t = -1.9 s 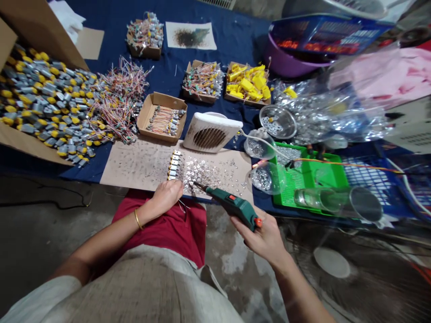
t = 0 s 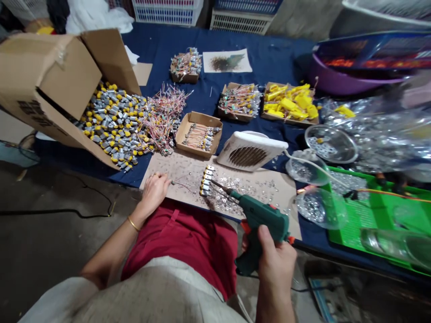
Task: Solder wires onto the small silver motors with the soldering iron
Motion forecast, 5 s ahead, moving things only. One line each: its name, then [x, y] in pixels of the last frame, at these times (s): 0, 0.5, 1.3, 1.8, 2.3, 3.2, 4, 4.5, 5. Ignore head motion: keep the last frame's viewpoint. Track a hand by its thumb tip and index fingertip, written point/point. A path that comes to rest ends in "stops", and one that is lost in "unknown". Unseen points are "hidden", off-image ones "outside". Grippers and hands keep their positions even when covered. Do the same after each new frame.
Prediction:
green soldering gun: [259, 218] [290, 235] [265, 255] [264, 252] [264, 252] [251, 245] [277, 256] [283, 254] [286, 255]
thin pink and white wire lead: [183, 186] [184, 211] [214, 217] [214, 215] [213, 215] [214, 214] [215, 212] stops
left hand: [169, 179]/[169, 175] [198, 195]/[199, 193] [209, 207]/[208, 211] stops
right hand: [259, 224]/[250, 234] [286, 242]/[272, 251] [259, 266]/[254, 274] [259, 262]/[254, 270] [259, 261]/[253, 268] [245, 254]/[243, 253] [269, 267]/[267, 278] [276, 262]/[274, 280] [277, 260]/[274, 277]

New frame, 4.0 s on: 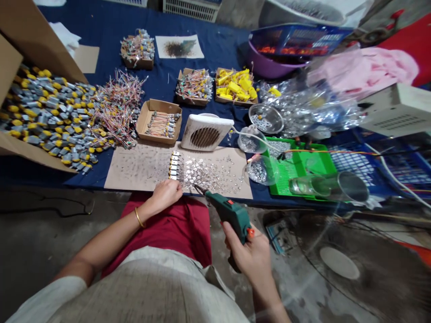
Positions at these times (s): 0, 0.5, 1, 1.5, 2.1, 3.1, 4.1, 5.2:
green soldering gun: [230, 212] [235, 209] [237, 209] [248, 198] [221, 186] [218, 193] [214, 188] [215, 184]
thin pink and white wire lead: [185, 191] [185, 189] [185, 189] [149, 173] [160, 179] [161, 180] [170, 177] [171, 176]
left hand: [178, 189]/[178, 192] [179, 189]/[178, 192] [178, 189]/[179, 193] [156, 163]/[153, 168] [155, 177]/[154, 179] [157, 178]/[157, 181] [168, 175]/[170, 178] [168, 176]/[169, 179]
right hand: [224, 222]/[225, 231] [229, 217]/[230, 231] [230, 215]/[230, 229] [245, 203]/[238, 216] [221, 190]/[214, 203] [217, 198]/[213, 214] [213, 194]/[214, 213] [212, 191]/[219, 208]

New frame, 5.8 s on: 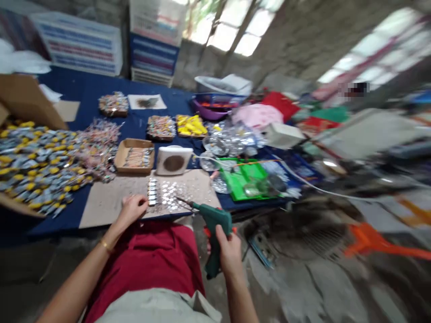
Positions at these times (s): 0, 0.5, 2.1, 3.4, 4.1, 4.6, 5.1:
green soldering gun: [214, 220] [244, 253] [202, 196] [182, 192] [179, 191] [179, 189] [197, 199]
right hand: [215, 223]/[209, 237] [255, 260]/[231, 257] [204, 197]/[192, 202] [180, 196]/[190, 208] [178, 195]/[189, 205] [178, 196]/[189, 203] [195, 203]/[199, 217]

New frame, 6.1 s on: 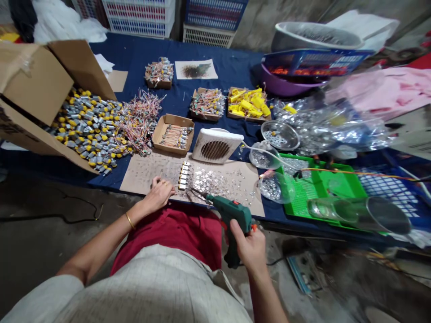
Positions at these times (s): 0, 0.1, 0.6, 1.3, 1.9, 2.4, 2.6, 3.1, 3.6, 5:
green soldering gun: [232, 212] [227, 213] [217, 212] [215, 210] [207, 214] [219, 214] [220, 214] [222, 213] [232, 205] [242, 206]
thin pink and white wire lead: [176, 189] [177, 189] [178, 189] [179, 189] [179, 189] [179, 189] [178, 190] [178, 189] [171, 188] [173, 177]
small silver motor with yellow cap: [182, 187] [182, 187] [182, 187] [182, 187] [182, 187] [182, 187] [182, 187] [182, 187] [182, 187] [177, 179]
left hand: [174, 190]/[173, 192] [173, 190]/[175, 191] [176, 189]/[176, 191] [176, 188]/[176, 191] [176, 188]/[176, 191] [175, 188]/[176, 190] [175, 188]/[176, 190] [173, 188]/[176, 188] [168, 190]/[165, 188] [174, 174]/[175, 178]
right hand: [229, 217]/[231, 235] [225, 219]/[227, 233] [215, 217]/[218, 231] [211, 215]/[211, 221] [204, 223]/[202, 220] [214, 220]/[214, 224] [215, 220]/[215, 224] [218, 220]/[220, 232] [228, 209]/[224, 216] [240, 209]/[234, 220]

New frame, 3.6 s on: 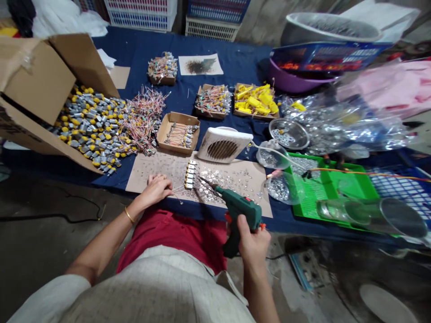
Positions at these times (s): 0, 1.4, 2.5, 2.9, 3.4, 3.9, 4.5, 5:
green soldering gun: [241, 208] [251, 209] hidden hidden hidden hidden [244, 199] [239, 194]
thin pink and white wire lead: [176, 188] [179, 178] hidden hidden hidden hidden hidden hidden
thin pink and white wire lead: hidden hidden hidden hidden [151, 145] [138, 151] [172, 173] [204, 197]
thin red and white wire lead: hidden hidden hidden hidden hidden [139, 153] [145, 166] [145, 166]
left hand: [173, 191]/[170, 188] [180, 176]/[181, 179] [173, 147]/[176, 146] [144, 155]/[144, 156] [149, 151]/[148, 152] [135, 160]/[136, 161] [170, 175]/[168, 173] [203, 200]/[197, 201]
right hand: [237, 212]/[232, 219] [249, 213]/[242, 223] unknown

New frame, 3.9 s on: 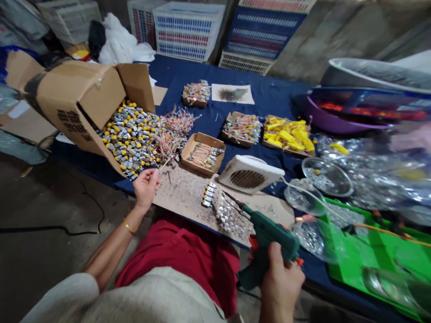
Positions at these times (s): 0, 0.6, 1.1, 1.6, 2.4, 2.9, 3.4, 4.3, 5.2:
green soldering gun: hidden [267, 245] [263, 237] [259, 246] [254, 259] [299, 292] [280, 287] [277, 295] [270, 292]
thin pink and white wire lead: [164, 167] [189, 195] [220, 229] [224, 238] [216, 252] [211, 242] [212, 240] [213, 239] [213, 244]
thin red and white wire lead: [162, 169] [164, 181] stops
left hand: [160, 175]/[159, 176] [187, 196]/[185, 193] [219, 232]/[212, 232] [222, 247]/[219, 237] [214, 244]/[212, 244] [213, 233]/[208, 235] [210, 230]/[207, 233] [210, 230]/[207, 232] [209, 233]/[206, 237]

